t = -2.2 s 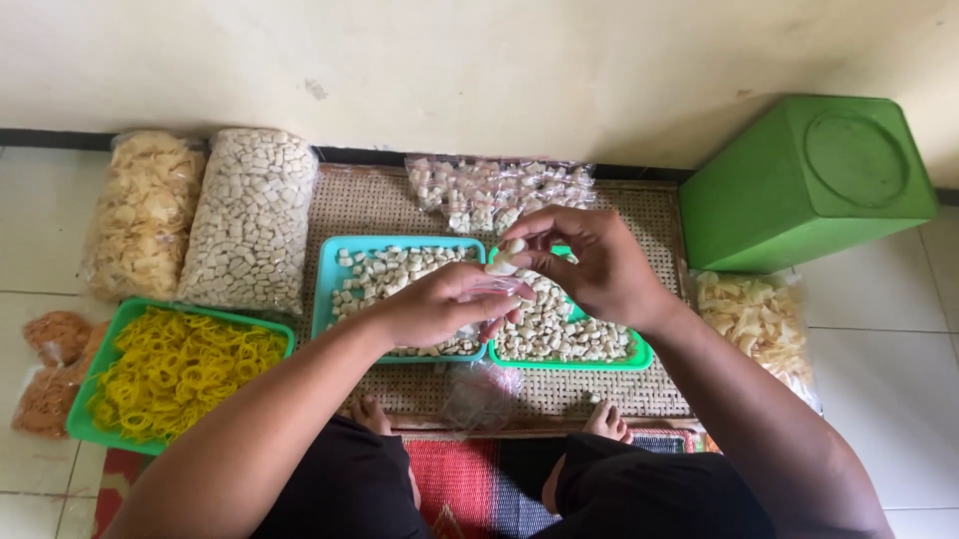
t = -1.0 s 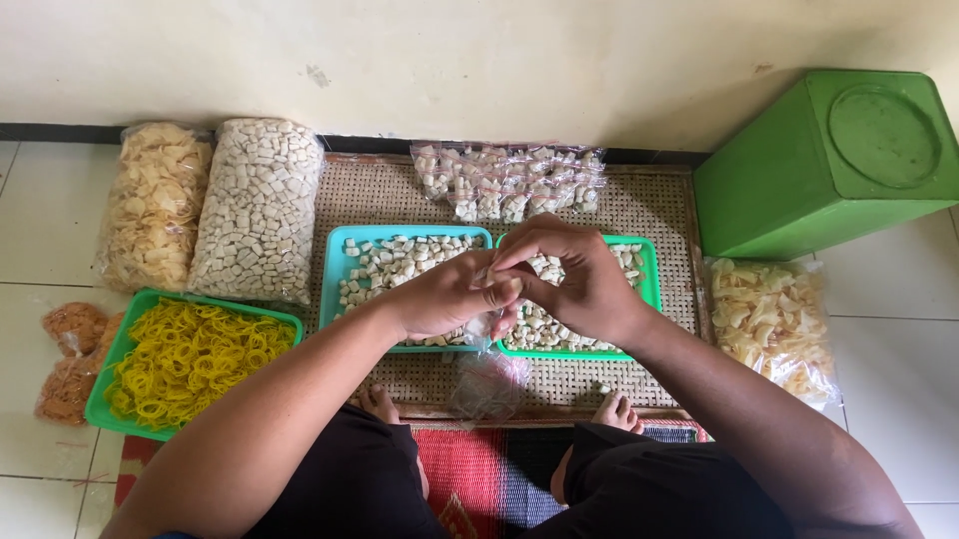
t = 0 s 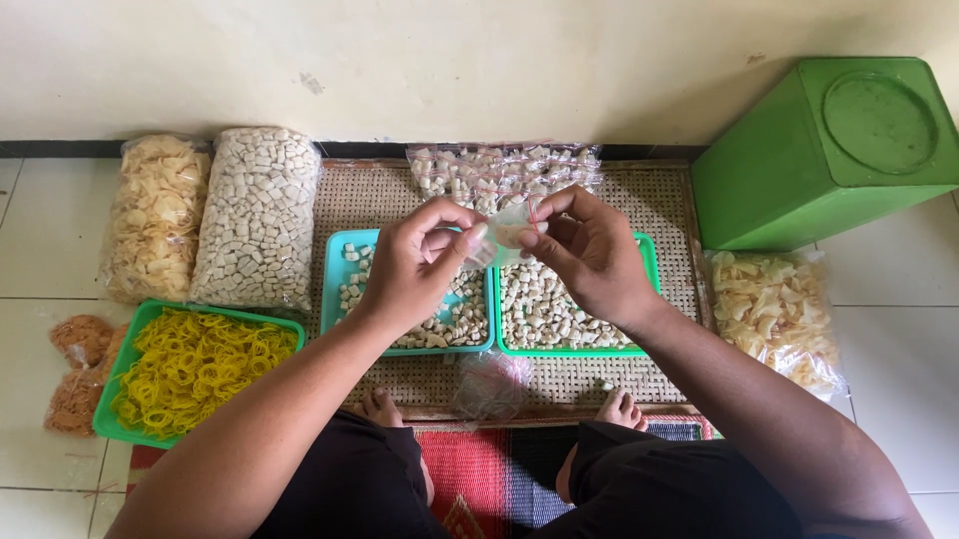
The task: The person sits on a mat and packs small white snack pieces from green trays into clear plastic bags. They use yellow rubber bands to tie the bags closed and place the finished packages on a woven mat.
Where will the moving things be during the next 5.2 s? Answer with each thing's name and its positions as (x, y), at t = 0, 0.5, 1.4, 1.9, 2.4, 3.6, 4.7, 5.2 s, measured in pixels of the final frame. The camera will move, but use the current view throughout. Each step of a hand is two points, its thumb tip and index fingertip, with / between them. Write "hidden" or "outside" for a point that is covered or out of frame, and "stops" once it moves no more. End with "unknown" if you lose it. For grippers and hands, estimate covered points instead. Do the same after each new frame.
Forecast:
small clear zip bag: (499, 240) (497, 233) (488, 292) (468, 282) (461, 249) (468, 283) (480, 280) (484, 267)
left hand: (474, 233)/(471, 231) (501, 249)/(508, 236) (522, 307)/(529, 303) (487, 272)/(513, 251) (415, 190)/(508, 220) (449, 225)/(524, 262) (496, 264)/(522, 273) (497, 273)/(510, 293)
right hand: (521, 239)/(528, 223) (513, 240)/(526, 228) (502, 265)/(485, 278) (539, 207)/(538, 210) (570, 340)/(551, 328) (498, 265)/(492, 254) (499, 262)/(501, 261) (529, 192)/(524, 194)

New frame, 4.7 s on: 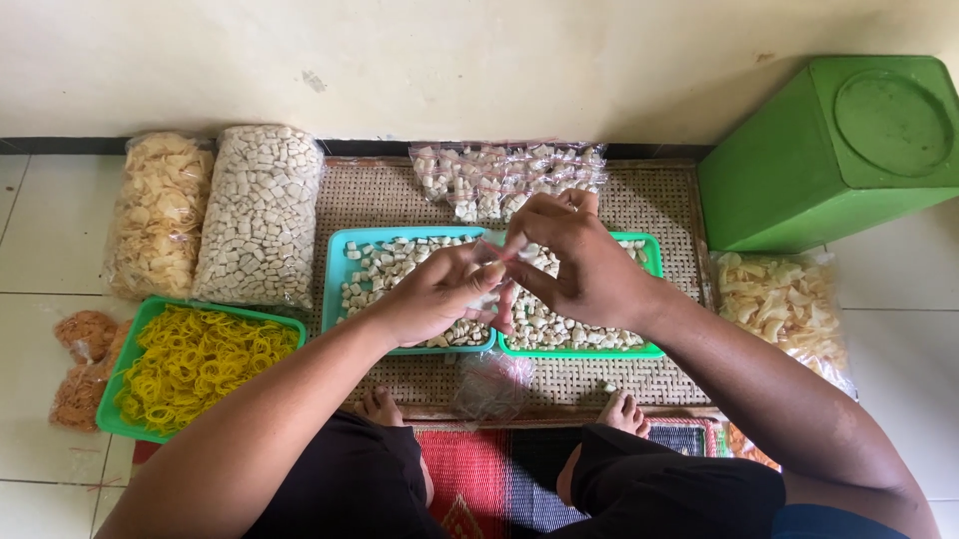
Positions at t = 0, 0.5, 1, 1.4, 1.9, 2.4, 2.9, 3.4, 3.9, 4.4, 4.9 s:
small clear zip bag: (485, 281) (489, 268) (473, 235) (471, 237) (477, 258) (486, 277) (481, 270) (475, 270) stops
white snack piece: hidden hidden hidden hidden (508, 218) (490, 249) hidden hidden hidden hidden hidden
left hand: (501, 265)/(528, 274) (502, 275)/(516, 295) (411, 184)/(503, 223) (434, 189)/(503, 237) (453, 220)/(513, 256) (483, 252)/(520, 275) (510, 294)/(523, 265) (503, 287)/(507, 264) (504, 275)/(509, 266) (510, 290)/(511, 277) (498, 275)/(501, 286)
right hand: (504, 264)/(506, 262) (536, 192)/(531, 194) (552, 318)/(530, 297) (539, 307)/(531, 295) (515, 230)/(521, 219) (498, 266)/(506, 261) (502, 255)/(498, 248) (495, 261)/(485, 247) (491, 256)/(485, 229) (494, 266)/(484, 258) (518, 197)/(520, 184)

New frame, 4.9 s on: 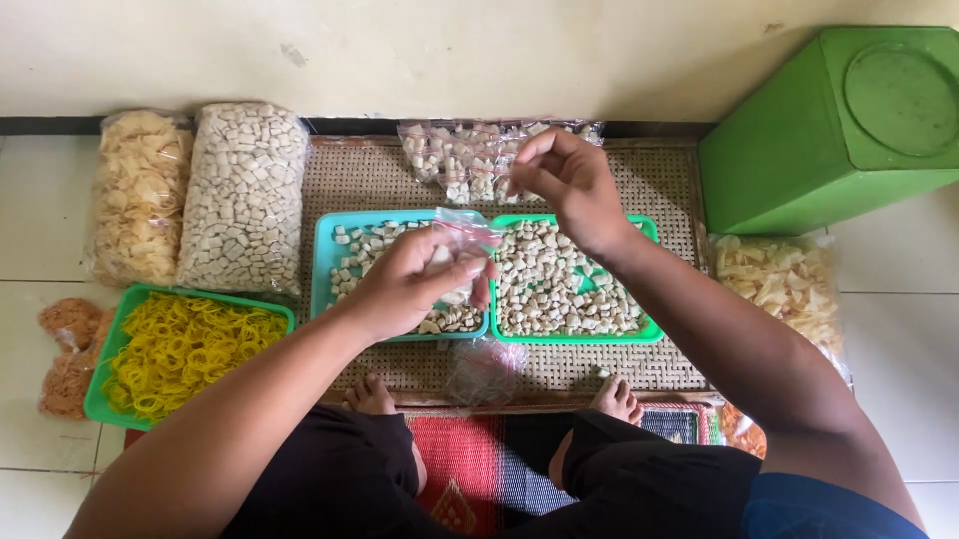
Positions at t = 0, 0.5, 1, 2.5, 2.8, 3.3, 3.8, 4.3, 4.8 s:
small clear zip bag: (460, 255) (452, 232) (442, 216) (419, 316) (423, 312) (444, 311) (427, 253) (437, 225) (431, 231)
left hand: (486, 263)/(490, 274) (409, 184)/(494, 227) (392, 172)/(476, 234) (406, 245)/(445, 341) (415, 243)/(458, 334) (473, 304)/(483, 316) (444, 249)/(463, 256) (451, 229)/(469, 232) (385, 184)/(472, 224)
right hand: (509, 179)/(511, 165) (552, 265)/(538, 259) (523, 276)/(518, 270) (449, 295)/(440, 290) (448, 300)/(442, 283) (472, 275)/(471, 269) (532, 221)/(532, 217) (550, 284)/(540, 269) (521, 231)/(522, 221)

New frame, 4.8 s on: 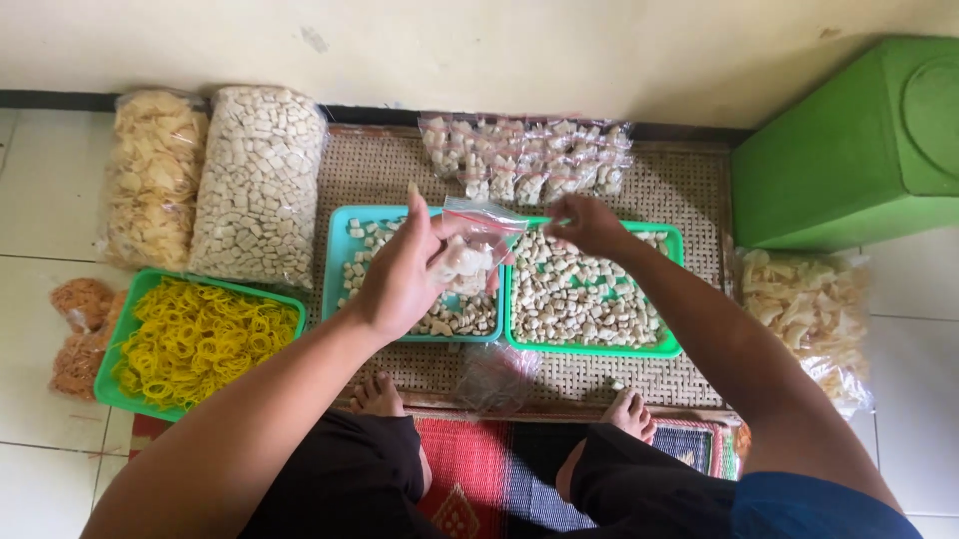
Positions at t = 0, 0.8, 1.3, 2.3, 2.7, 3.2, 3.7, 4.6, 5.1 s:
small clear zip bag: (474, 246) (489, 299) (492, 278) (473, 239) (472, 245) (478, 278) (467, 311) (486, 269) (485, 250)
left hand: (431, 196)/(515, 239) (488, 229)/(515, 313) (519, 285)/(528, 265) (495, 241)/(507, 185) (487, 249)/(503, 197) (447, 225)/(523, 256) (444, 238)/(506, 299) (473, 242)/(490, 234) (467, 232)/(469, 228)
right hand: (549, 234)/(551, 223) (497, 271)/(497, 263) (525, 251)/(511, 232) (571, 276)/(563, 268) (564, 281)/(560, 272) (513, 227)/(514, 211) (468, 286)/(461, 280) (504, 253)/(497, 222) (500, 232)/(506, 236)

